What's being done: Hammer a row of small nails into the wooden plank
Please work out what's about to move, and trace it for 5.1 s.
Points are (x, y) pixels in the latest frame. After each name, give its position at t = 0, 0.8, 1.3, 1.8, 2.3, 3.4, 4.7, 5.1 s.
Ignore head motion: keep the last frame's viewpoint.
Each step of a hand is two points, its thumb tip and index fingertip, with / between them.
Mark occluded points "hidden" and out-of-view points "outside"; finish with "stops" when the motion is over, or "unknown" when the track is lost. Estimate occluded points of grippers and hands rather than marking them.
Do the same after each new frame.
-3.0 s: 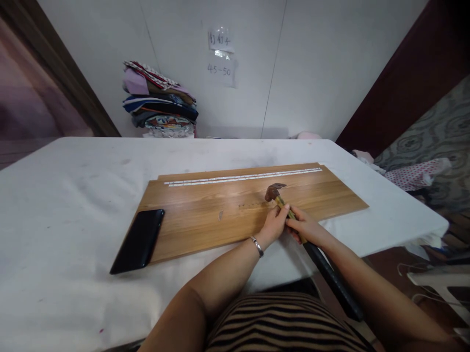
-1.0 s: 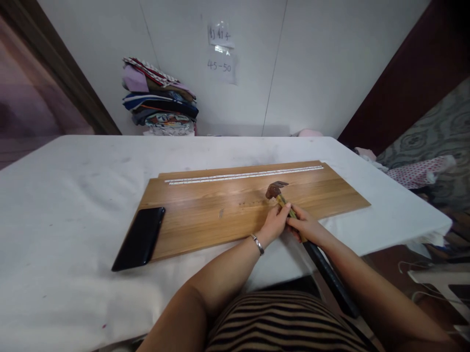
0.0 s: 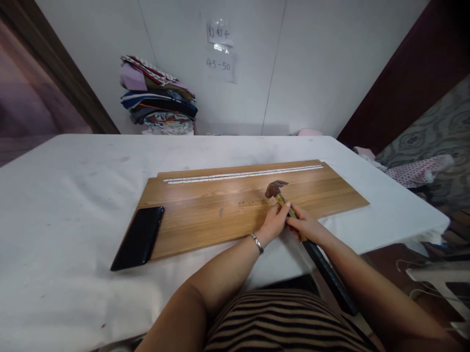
claw hammer with yellow and black handle: (303, 239) (303, 237) (302, 236) (304, 238) (305, 236) (308, 231) (310, 231) (311, 228)
right hand: (283, 219)/(280, 212) (282, 218)/(280, 212) (283, 219)/(280, 212) (283, 218)/(281, 213) (282, 216)/(283, 213) (292, 212)/(283, 204) (294, 212)/(283, 203) (293, 212)/(282, 199)

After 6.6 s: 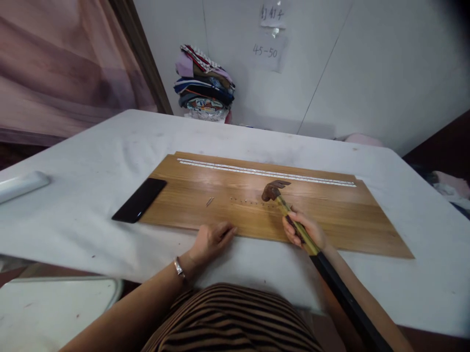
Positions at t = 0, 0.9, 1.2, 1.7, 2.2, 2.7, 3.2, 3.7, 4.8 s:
left hand: (233, 230)/(231, 235) (234, 226)/(231, 233) (234, 226)/(231, 232) (235, 226)/(231, 233) (234, 226)/(232, 233) (234, 226)/(231, 233) (234, 226)/(231, 233) (235, 226)/(232, 233) (232, 223)/(232, 225)
right hand: (287, 213)/(287, 217) (283, 215)/(274, 210) stops

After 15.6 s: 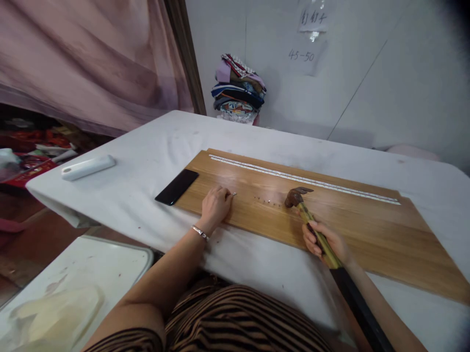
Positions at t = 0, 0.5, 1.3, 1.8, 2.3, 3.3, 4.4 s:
left hand: (232, 195)/(230, 199) (228, 193)/(228, 197) (228, 197)/(228, 200) (225, 197)/(224, 200) (229, 200)/(229, 200) (238, 206)/(237, 207) (238, 206)/(237, 208)

